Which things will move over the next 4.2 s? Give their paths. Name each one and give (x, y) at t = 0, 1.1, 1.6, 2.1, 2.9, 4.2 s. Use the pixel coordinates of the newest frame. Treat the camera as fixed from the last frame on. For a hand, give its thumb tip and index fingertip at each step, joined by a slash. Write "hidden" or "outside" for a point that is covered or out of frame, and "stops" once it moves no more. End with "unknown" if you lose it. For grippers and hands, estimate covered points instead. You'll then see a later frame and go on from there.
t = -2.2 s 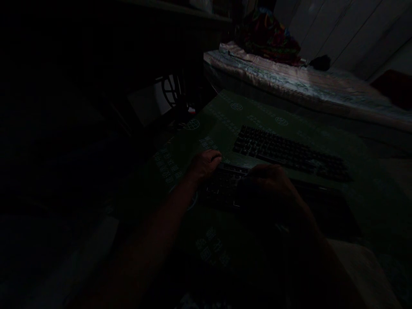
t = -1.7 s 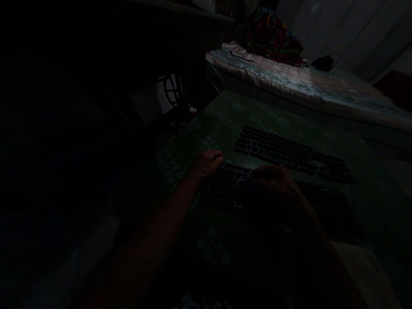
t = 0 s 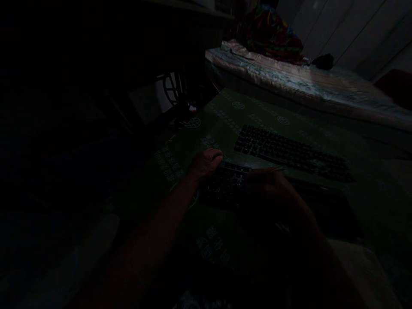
right hand: (249, 187)/(246, 187) (253, 189)/(249, 188) (256, 189)/(253, 189) (255, 189)/(251, 188) (258, 182)/(255, 182) (257, 179)/(256, 180)

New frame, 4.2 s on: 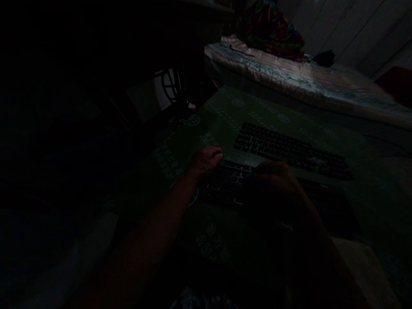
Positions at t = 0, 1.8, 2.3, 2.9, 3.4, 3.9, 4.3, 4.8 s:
small thin cleaning brush: (259, 171) hidden hidden (256, 166) (261, 162) (262, 169) (263, 170) (260, 171)
right hand: (257, 177)/(256, 178) (243, 167)/(242, 167) (240, 166)/(240, 165) (251, 178)/(246, 177) (258, 171)/(256, 171) (257, 177)/(254, 177) stops

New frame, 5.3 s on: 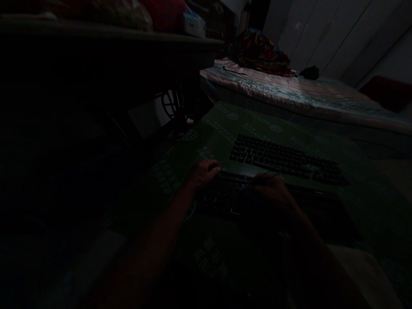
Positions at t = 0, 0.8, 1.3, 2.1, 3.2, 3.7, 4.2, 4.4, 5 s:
small thin cleaning brush: (256, 181) (254, 180) (253, 181) (257, 183) (247, 189) (248, 190) (246, 189) (245, 190) (240, 184)
right hand: (252, 191)/(249, 191) (246, 187)/(245, 187) (245, 191)/(244, 191) (253, 194)/(251, 195) (239, 199)/(238, 198) (243, 201)/(242, 200) (242, 201)/(240, 199) (240, 200)/(238, 199) (235, 198)/(230, 199)

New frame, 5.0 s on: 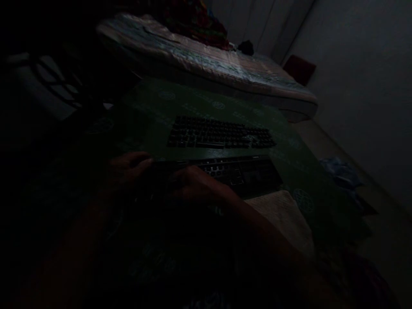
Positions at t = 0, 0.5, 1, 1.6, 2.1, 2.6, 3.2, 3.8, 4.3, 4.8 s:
small thin cleaning brush: (176, 178) hidden hidden (179, 186) (184, 188) (178, 190) (176, 192) (171, 197) (171, 195) (174, 193)
left hand: (152, 161)/(151, 157) (152, 157)/(148, 155) (151, 159)/(149, 156) (153, 164)/(154, 161) (154, 167)/(156, 164) (155, 168)/(157, 167) stops
right hand: (171, 196)/(166, 199) (167, 192)/(166, 195) (170, 192)/(166, 194) (176, 201)/(171, 204) (180, 205)/(176, 206) (175, 206)/(171, 207) (168, 209)/(168, 210) (166, 210)/(166, 212) (169, 210)/(166, 215) (170, 208)/(169, 213)

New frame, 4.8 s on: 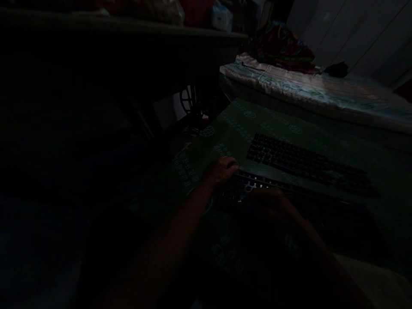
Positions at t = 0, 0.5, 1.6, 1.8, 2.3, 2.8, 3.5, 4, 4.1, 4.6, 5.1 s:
small thin cleaning brush: (254, 195) (251, 201) (249, 193) (247, 197) (249, 191) (248, 189) (250, 189) (255, 185) (253, 185) stops
right hand: (249, 206)/(246, 210) (248, 211)/(244, 214) (243, 203)/(238, 205) (243, 204)/(238, 208) (243, 199)/(238, 201) (245, 197)/(240, 198) (247, 198)/(241, 198) (249, 195)/(244, 195) (248, 193)/(243, 193) (245, 192)/(240, 192) (245, 191)/(240, 191)

